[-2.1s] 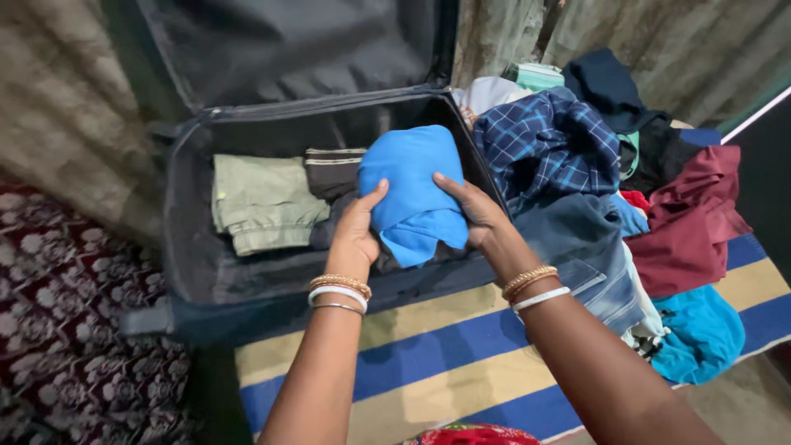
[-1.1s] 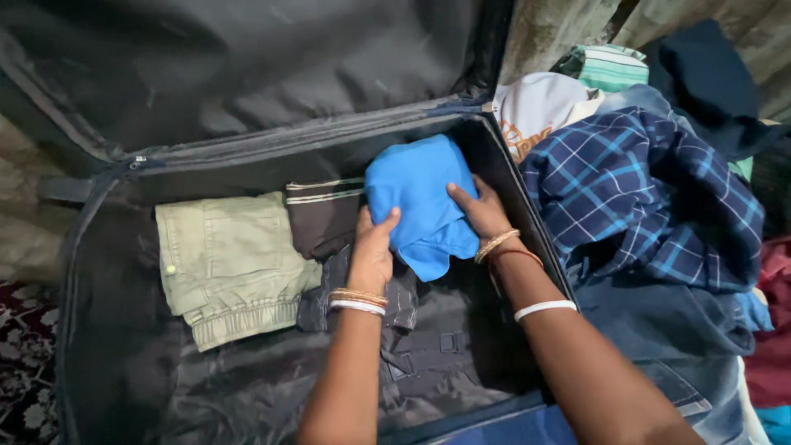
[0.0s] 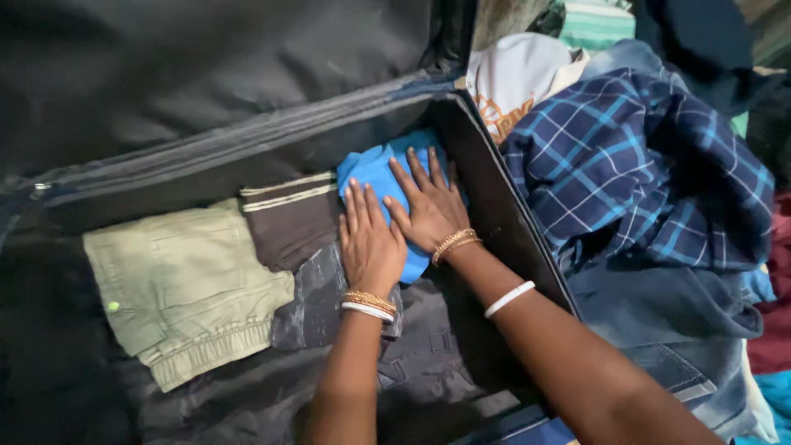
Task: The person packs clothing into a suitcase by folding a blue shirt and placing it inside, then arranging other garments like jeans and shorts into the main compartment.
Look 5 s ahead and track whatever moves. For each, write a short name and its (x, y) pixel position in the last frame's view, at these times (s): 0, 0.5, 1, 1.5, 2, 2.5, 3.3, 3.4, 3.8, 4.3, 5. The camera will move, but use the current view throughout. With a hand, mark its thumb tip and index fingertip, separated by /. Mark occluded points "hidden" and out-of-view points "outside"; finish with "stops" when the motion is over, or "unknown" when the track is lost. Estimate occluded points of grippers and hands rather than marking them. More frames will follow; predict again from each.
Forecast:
blue denim shorts: (661, 340) (661, 340) (661, 340) (661, 340) (661, 340) (661, 340) (661, 340) (661, 340) (643, 364) (630, 344) (681, 404)
left hand: (395, 219)/(366, 186) (391, 235)/(351, 199) (352, 216)/(338, 203) (351, 275)/(360, 244) (410, 366)/(415, 320) (639, 420)/(605, 362) (766, 379)/(736, 350) (741, 366)/(714, 341) (717, 331)/(694, 311) (704, 302)/(661, 277) (766, 326)/(701, 300)
right hand: (386, 202)/(394, 160) (391, 223)/(407, 172) (428, 205)/(410, 189) (490, 271)/(439, 244) (559, 335)/(488, 323) outside/(691, 359) outside outside (709, 277)/(683, 267) (626, 264)/(625, 226) (676, 286)/(660, 304)

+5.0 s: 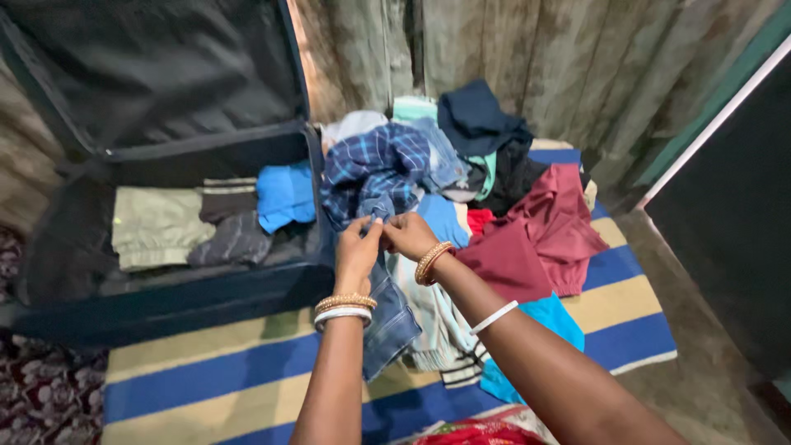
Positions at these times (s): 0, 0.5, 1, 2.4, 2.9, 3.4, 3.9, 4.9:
blue denim shorts: (384, 297) (360, 218) (397, 214) (439, 229) (391, 208) (414, 241) (424, 256) (418, 246)
left hand: (380, 221)/(374, 221) (374, 257)/(350, 166) (378, 305)/(362, 194) (381, 132)/(369, 127) (374, 131)/(358, 130) (380, 178)/(363, 129) (384, 194)/(393, 179) (365, 208)/(338, 166)
right hand: (380, 224)/(384, 241) (405, 119)/(410, 132) (461, 127)/(463, 136) (479, 144)/(468, 149) (383, 231)/(422, 166) (444, 176)/(434, 150) (425, 196)/(416, 174) (438, 189)/(437, 173)

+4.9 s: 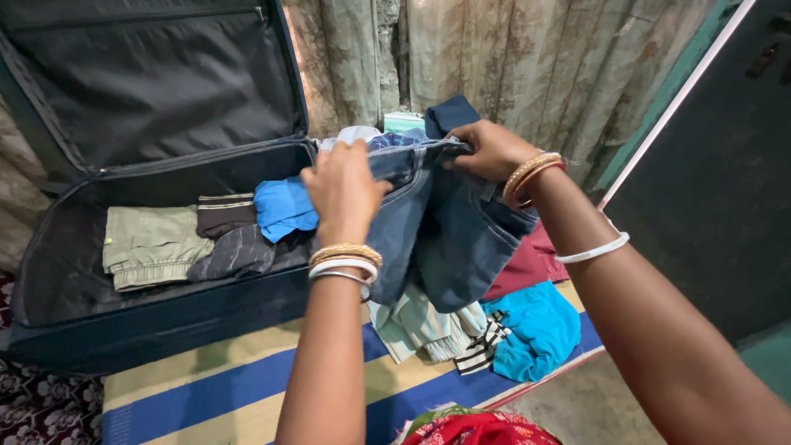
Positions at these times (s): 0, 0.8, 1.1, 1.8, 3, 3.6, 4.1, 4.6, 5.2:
blue denim shorts: (439, 216) (447, 237) (426, 227) (416, 234) (421, 221) (408, 208) (429, 199) (433, 216) (443, 254)
left hand: (388, 186)/(363, 148) (411, 155)/(419, 168) (370, 163)/(370, 156) (395, 160)/(406, 154) (407, 139)/(390, 90) (409, 128)/(400, 85) (359, 137)/(342, 132) (399, 185)/(402, 183) (427, 170)/(432, 174)
right hand: (449, 168)/(445, 156) (416, 215)/(428, 191) (430, 230)/(418, 171) (436, 208)/(422, 198) (423, 173)/(421, 121) (415, 199)/(407, 180) (444, 143)/(435, 145) (465, 142)/(453, 150) (433, 245)/(415, 157)

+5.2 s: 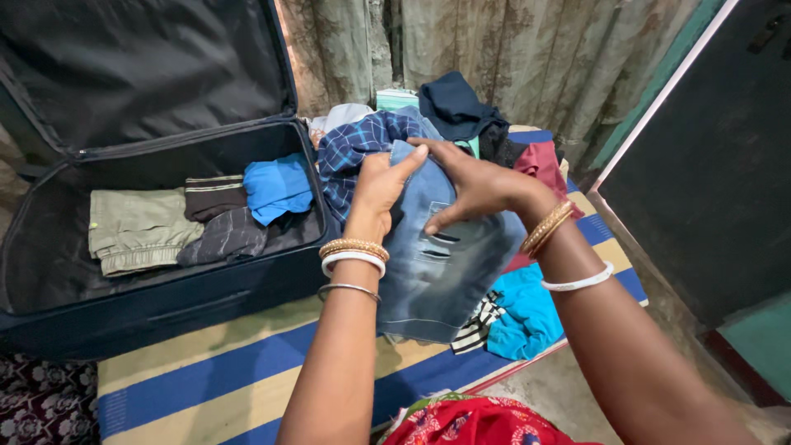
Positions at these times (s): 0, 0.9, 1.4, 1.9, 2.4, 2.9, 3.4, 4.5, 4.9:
blue denim shorts: (439, 241) (390, 175) (389, 168) (433, 173) (418, 162) (408, 190) (398, 221) (414, 181) (404, 189)
left hand: (423, 153)/(428, 158) (319, 169)/(370, 143) (375, 155)/(385, 156) (339, 175)/(358, 176) (369, 123)/(354, 125) (378, 125)/(391, 123) (408, 142)/(409, 171) (353, 82)/(377, 43) (346, 101)/(379, 72)
right hand: (429, 232)/(411, 140) (447, 190)/(434, 156) (411, 214)/(436, 156) (477, 139)/(486, 131) (433, 123)/(441, 98) (426, 150)/(437, 100) (423, 161)/(439, 148) (471, 168)/(452, 169) (447, 177)/(434, 160)

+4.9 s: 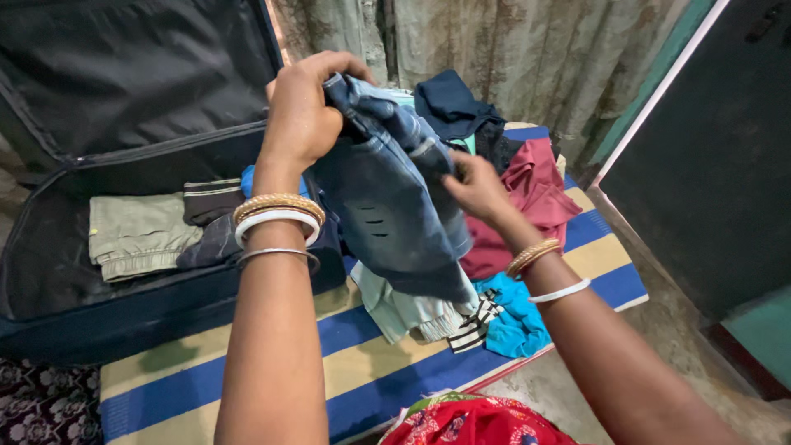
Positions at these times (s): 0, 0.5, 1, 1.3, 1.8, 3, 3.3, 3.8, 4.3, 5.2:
blue denim shorts: (393, 192) (396, 200) (415, 218) (414, 199) (417, 202) (431, 216) (444, 198) (437, 214) (432, 191) (412, 208)
left hand: (331, 106)/(363, 76) (368, 91)/(385, 63) (341, 176)/(351, 204) (346, 175)/(363, 177) (371, 169)/(346, 154) (399, 133)/(382, 120) (404, 164)/(383, 155) (399, 162)/(381, 162) (349, 166)/(351, 194) (382, 180)/(389, 171)
right hand: (437, 179)/(424, 162) (407, 191)/(403, 171) (439, 158)/(433, 153) (446, 160)/(439, 152) (456, 155)/(467, 106) (435, 183)/(437, 177) (448, 169)/(453, 172) (448, 183)/(447, 186) (458, 153)/(450, 158) (425, 150)/(427, 129)

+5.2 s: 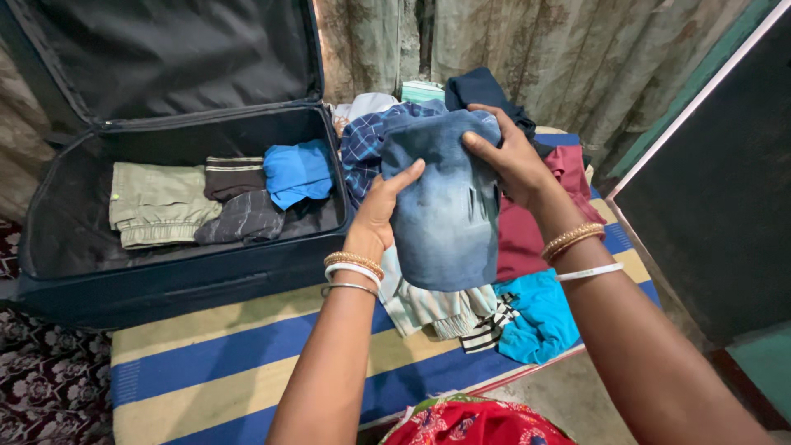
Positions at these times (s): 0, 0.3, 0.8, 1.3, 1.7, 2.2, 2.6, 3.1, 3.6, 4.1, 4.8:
blue denim shorts: (445, 198) (450, 198) (379, 149) (383, 139) (383, 146) (431, 223) (423, 209) (423, 155) (408, 175) (381, 182) (370, 163)
left hand: (419, 166)/(424, 158) (421, 165)/(426, 159) (328, 172)/(355, 150) (318, 154)/(356, 137) (352, 141)/(358, 145) (410, 191)/(414, 184) (432, 200)/(430, 171) (396, 161)/(389, 165) (388, 171)/(389, 160) (351, 169)/(360, 158) (388, 137)/(353, 92)
right hand: (466, 139)/(468, 118) (462, 108)/(470, 117) (402, 169)/(429, 129) (424, 160)/(417, 156) (427, 176)/(443, 157) (392, 169)/(392, 135) (435, 191)/(424, 146) (479, 152)/(465, 148) (458, 153)/(486, 121) (403, 157)/(406, 145) (390, 149)/(387, 145)

